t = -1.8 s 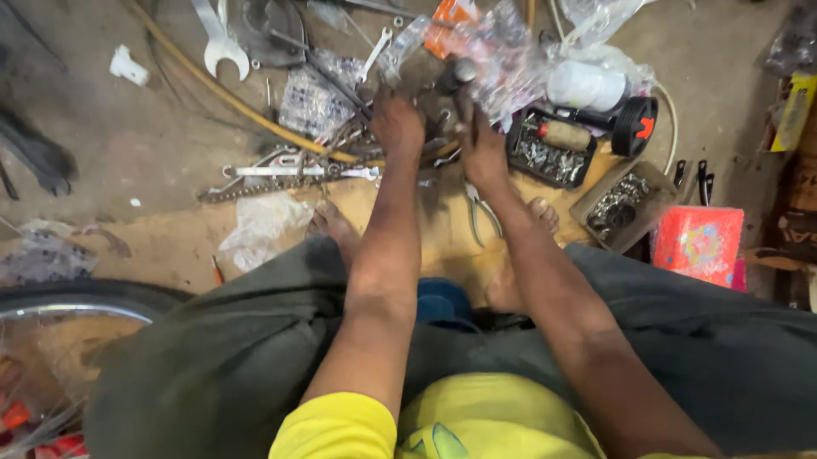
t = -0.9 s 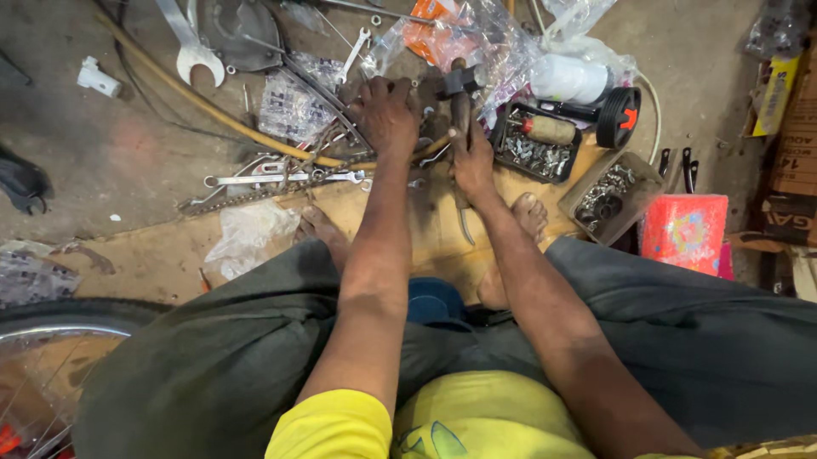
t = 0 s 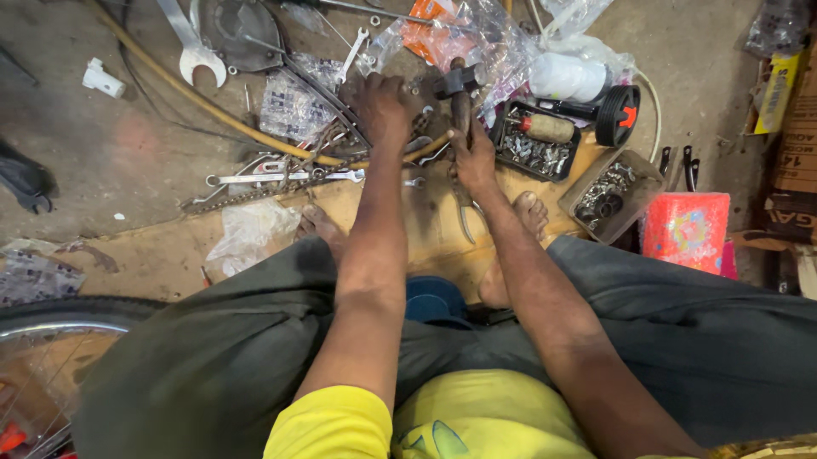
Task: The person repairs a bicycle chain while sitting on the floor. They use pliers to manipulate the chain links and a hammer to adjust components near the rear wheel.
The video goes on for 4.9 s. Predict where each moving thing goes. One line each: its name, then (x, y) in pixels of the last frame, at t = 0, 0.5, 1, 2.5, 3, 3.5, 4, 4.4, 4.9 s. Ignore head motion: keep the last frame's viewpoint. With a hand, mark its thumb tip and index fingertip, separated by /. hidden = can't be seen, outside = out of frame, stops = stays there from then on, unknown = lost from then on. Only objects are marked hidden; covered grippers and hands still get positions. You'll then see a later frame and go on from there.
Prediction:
ball-peen hammer: (461, 108) (450, 109) (441, 98) (433, 108) (432, 100) (424, 78) (457, 94) (459, 102) (459, 102)
left hand: (403, 93)/(401, 82) (392, 99)/(386, 94) (392, 106)/(388, 95) (400, 106)/(390, 95) (394, 108)/(390, 95) (394, 109)/(383, 96) (389, 108)/(381, 92) (391, 104)/(385, 91) (391, 107)/(384, 84)
right hand: (454, 131)/(467, 109) (445, 135)/(466, 105) (438, 126)/(454, 92) (442, 133)/(452, 98) (442, 129)/(452, 92) (429, 125)/(442, 98) (425, 117)/(428, 100) (406, 99)/(413, 98) (395, 93)/(410, 80)

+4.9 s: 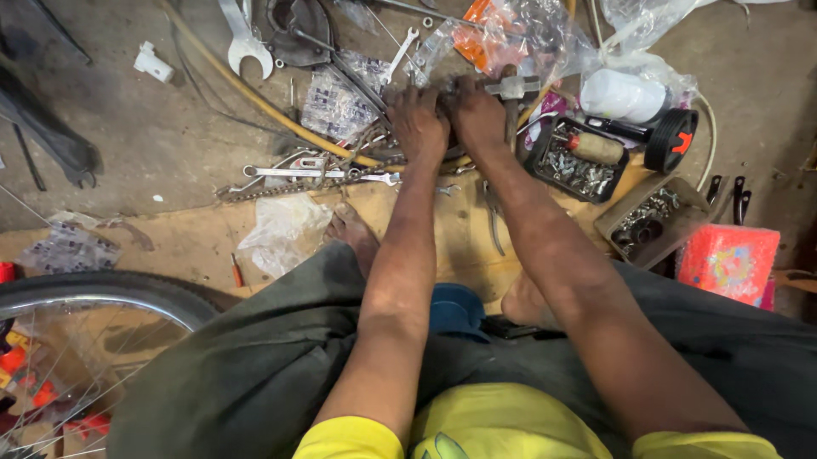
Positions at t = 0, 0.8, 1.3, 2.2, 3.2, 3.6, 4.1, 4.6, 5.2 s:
ball-peen hammer: (511, 112) (503, 120) (479, 121) (483, 119) (480, 114) (486, 111) (511, 171) stops
bicycle chain: (314, 184) (315, 191) (317, 190) (322, 184) (314, 190) (315, 184) (538, 108) (620, 264) (625, 315)
left hand: (438, 115)/(434, 90) (453, 109)/(443, 98) (450, 108)/(442, 101) (445, 113)/(441, 100) (445, 108)/(434, 89) (445, 110)/(433, 86) (553, 121)/(545, 104) (595, 280)/(630, 252) (609, 330)/(629, 302)
right hand: (444, 100)/(461, 88) (487, 154)/(496, 140) (473, 157)/(497, 122) (475, 152)/(501, 114) (487, 144)/(498, 101) (480, 139)/(503, 105) (582, 94)/(583, 65) (716, 240)/(700, 223) (690, 318)/(686, 281)

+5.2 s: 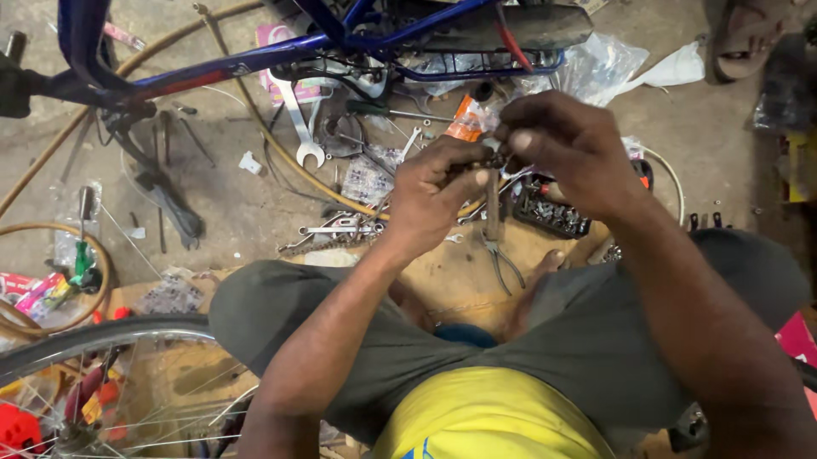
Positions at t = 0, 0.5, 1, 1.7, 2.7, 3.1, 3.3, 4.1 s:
bicycle chain: (485, 161) (477, 169) (464, 164) (410, 183) (385, 195) (397, 194) (401, 192) (433, 179)
left hand: (481, 172)/(484, 153) (484, 179)/(479, 162) (474, 171)/(467, 150) (419, 131)/(419, 123) (382, 186)/(376, 179) (321, 171)/(322, 164) (325, 175)/(325, 168) (390, 190)/(391, 189)
right hand: (515, 150)/(505, 132) (512, 171)/(503, 153) (504, 160)/(501, 146) (454, 130)/(449, 124) (407, 132)/(402, 127) (431, 137)/(427, 130) (435, 137)/(433, 129) (451, 130)/(448, 124)

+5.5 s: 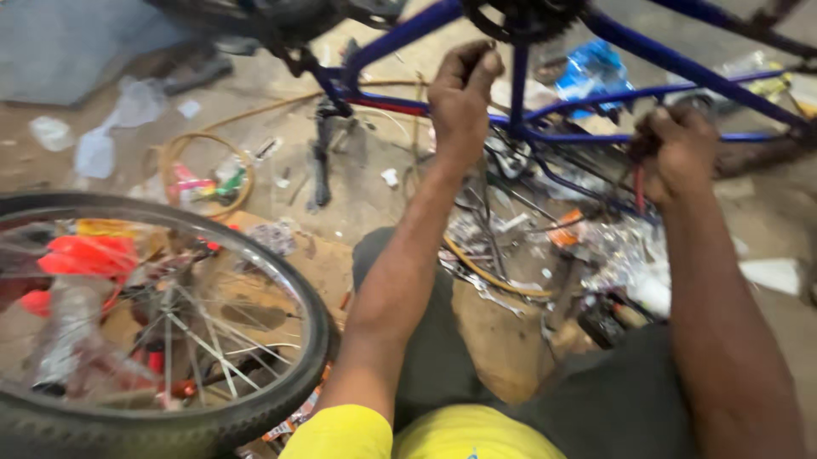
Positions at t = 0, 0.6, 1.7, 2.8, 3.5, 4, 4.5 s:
bicycle chain: (562, 224) (571, 201) (589, 213) (593, 173) (577, 179) (582, 186) (566, 187)
left hand: (499, 58)/(496, 46) (494, 75)/(484, 87) (657, 62)/(652, 46) (665, 71)/(658, 65) (671, 82)/(666, 69) (665, 88)/(654, 89) (653, 76)/(640, 75)
right hand: (658, 109)/(655, 113) (682, 112)/(691, 117) (643, 144)/(642, 143) (663, 98)/(664, 89) (670, 90)/(678, 79) (668, 97)/(668, 88) (616, 171)/(618, 163)

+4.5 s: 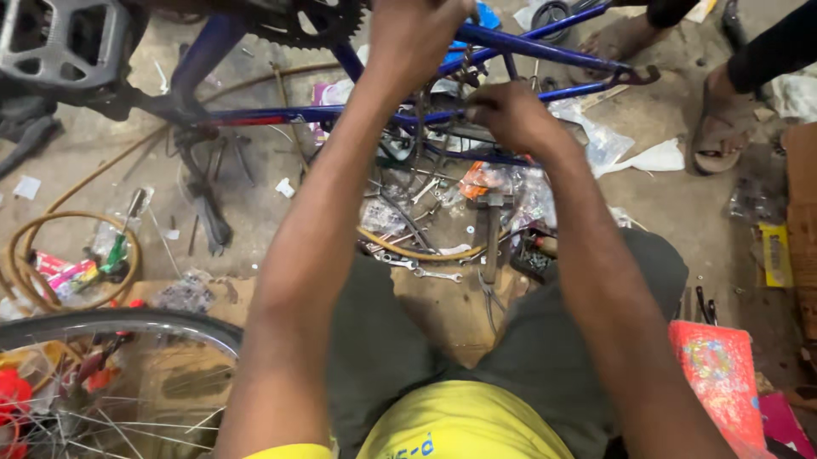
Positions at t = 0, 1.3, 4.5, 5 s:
bicycle chain: (428, 147) (431, 168) hidden hidden
crumpled clear plastic bag: (531, 194) (531, 194) (514, 176) (508, 193)
left hand: (458, 8)/(448, 9) (414, 127)/(406, 145) (433, 119)/(425, 137) unknown

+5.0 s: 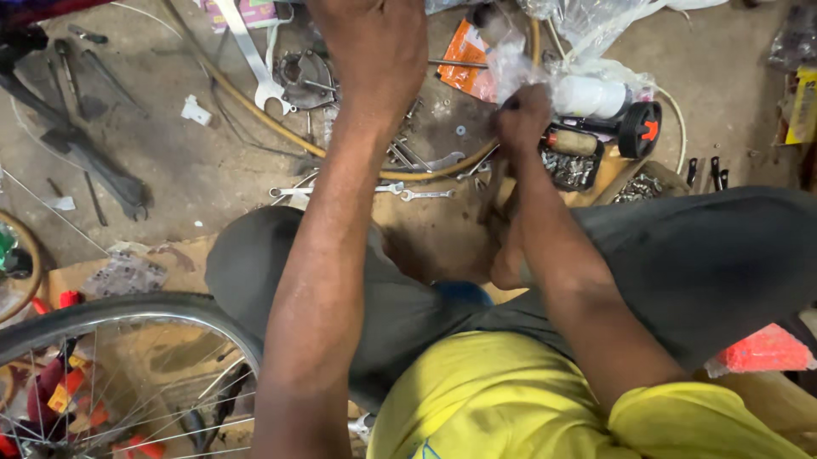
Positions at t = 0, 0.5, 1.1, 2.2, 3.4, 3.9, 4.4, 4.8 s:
crumpled clear plastic bag: (513, 71) (517, 91) (548, 4) (628, 24) stops
orange plastic packet: (468, 61) (468, 61) (468, 61) (503, 11) (524, 15) stops
small metal chain link: hidden hidden hidden hidden (473, 76) (451, 40) outside hidden
right hand: (505, 109)/(508, 105) (485, 117)/(500, 92) (540, 17)/outside (551, 6)/outside (486, 66)/(476, 51) (465, 42)/(460, 30) outside outside

